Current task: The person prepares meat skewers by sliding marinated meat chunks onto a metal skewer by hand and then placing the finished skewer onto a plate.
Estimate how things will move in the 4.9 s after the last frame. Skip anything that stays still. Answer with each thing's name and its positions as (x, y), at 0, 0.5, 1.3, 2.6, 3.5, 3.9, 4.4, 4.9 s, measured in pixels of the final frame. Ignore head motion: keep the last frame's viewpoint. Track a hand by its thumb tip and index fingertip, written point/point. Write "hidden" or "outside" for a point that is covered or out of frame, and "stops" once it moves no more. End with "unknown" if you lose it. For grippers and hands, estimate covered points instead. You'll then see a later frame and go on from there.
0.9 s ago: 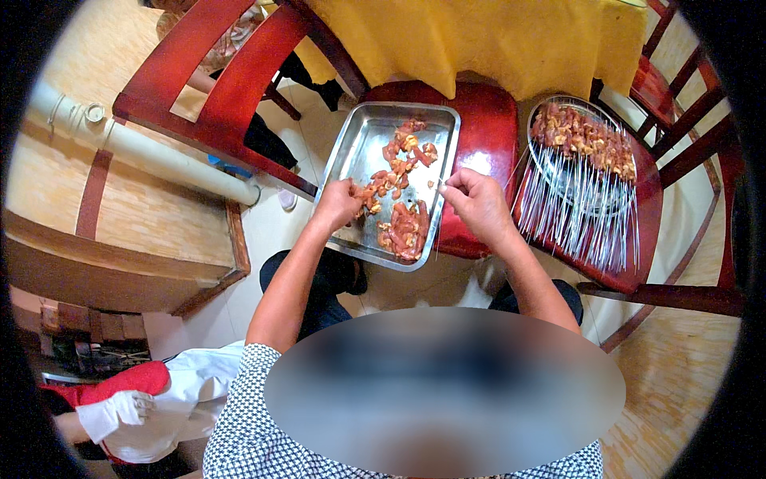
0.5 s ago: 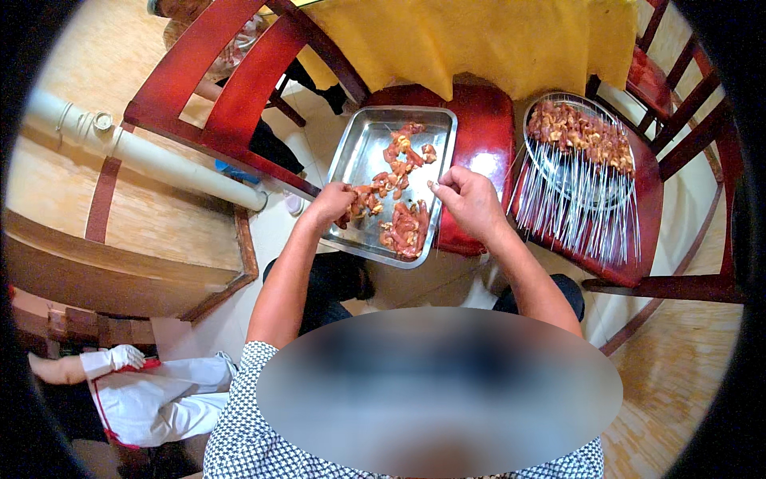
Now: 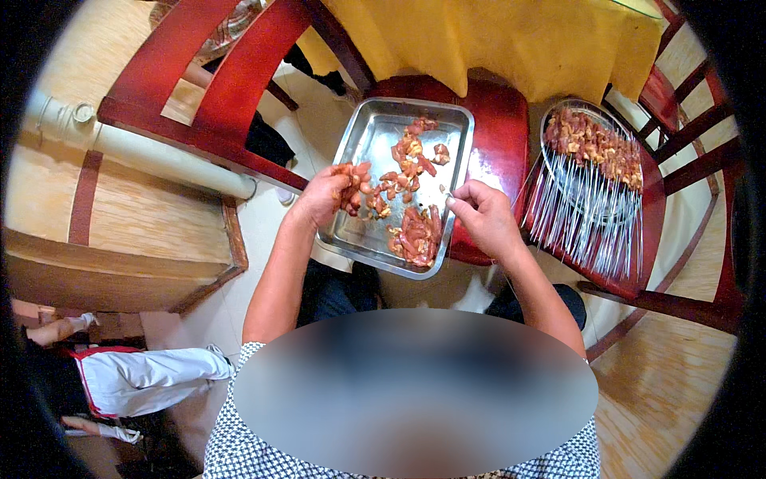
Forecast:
metal skewer with meat: (449, 194) (452, 199) (441, 257) (448, 252) (465, 254) (459, 260) (428, 279) (421, 281)
marinated meat chunk: (348, 174) (369, 196) (356, 198) (361, 196) (381, 172) (365, 191) (362, 198) (360, 200)
left hand: (354, 179)/(368, 174) (366, 190)/(363, 192) (367, 207)/(373, 206) (362, 202)/(366, 204) (381, 166)/(377, 165) (359, 185)/(365, 192) (362, 191)/(379, 191) (367, 193)/(381, 190)
right hand: (451, 204)/(457, 203) (455, 208)/(459, 209) (443, 268)/(446, 270) (450, 263)/(453, 266) (466, 267)/(469, 270) (460, 273)/(463, 276) (434, 297)/(441, 294) (429, 301)/(436, 298)

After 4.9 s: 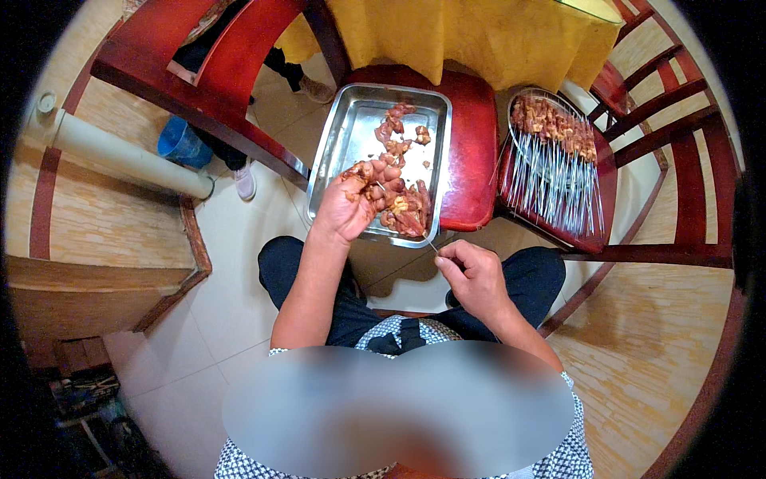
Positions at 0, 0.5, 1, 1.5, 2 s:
metal skewer with meat: (431, 244) (425, 244) (429, 246) (422, 240) (423, 224)
marinated meat chunk: (360, 175) (364, 172) (368, 170) (370, 174) (386, 161)
right hand: (442, 261)/(446, 258) (434, 260)/(437, 256) (436, 262)/(440, 258) (428, 253)/(432, 249) (428, 239)/(433, 236)

